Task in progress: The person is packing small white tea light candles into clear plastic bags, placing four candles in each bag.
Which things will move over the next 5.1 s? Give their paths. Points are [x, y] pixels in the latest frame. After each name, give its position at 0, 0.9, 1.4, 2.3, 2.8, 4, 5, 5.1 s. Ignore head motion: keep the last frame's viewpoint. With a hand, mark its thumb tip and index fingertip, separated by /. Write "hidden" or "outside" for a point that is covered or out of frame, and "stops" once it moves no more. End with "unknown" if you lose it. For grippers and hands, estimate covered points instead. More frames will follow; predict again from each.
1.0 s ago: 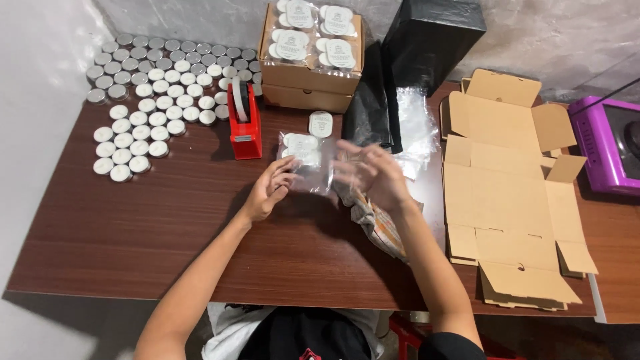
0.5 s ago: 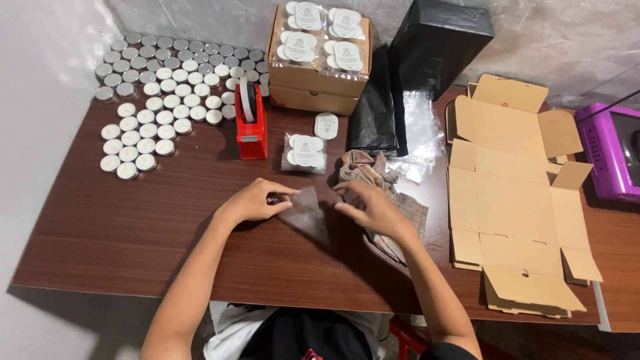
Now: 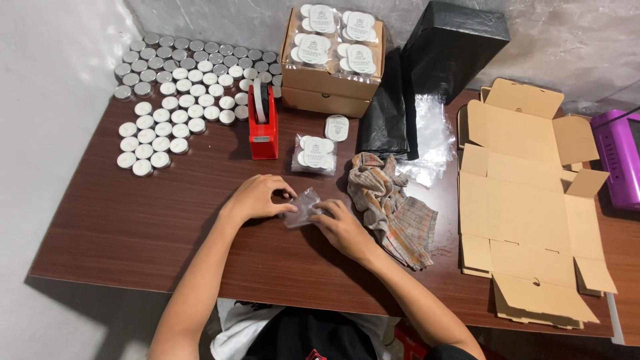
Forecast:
checked gray and orange cloth: [390, 210] [390, 210] [390, 210] [383, 196] [363, 207] [352, 205] [354, 212] [354, 212]
white tea light candle: [227, 103] [227, 103] [224, 102] [285, 136] [337, 178] stops
left hand: [296, 211]/[292, 198] [282, 200]/[281, 177] [226, 103]/[226, 98] [290, 146]/[292, 125] [341, 189]/[340, 172] [332, 186]/[331, 170] stops
right hand: [317, 223]/[309, 219] [304, 236]/[303, 219] [307, 227]/[305, 206] [359, 195]/[373, 155] [347, 173]/[345, 168] [336, 198]/[330, 193] [335, 191]/[334, 182] [334, 189]/[334, 175]

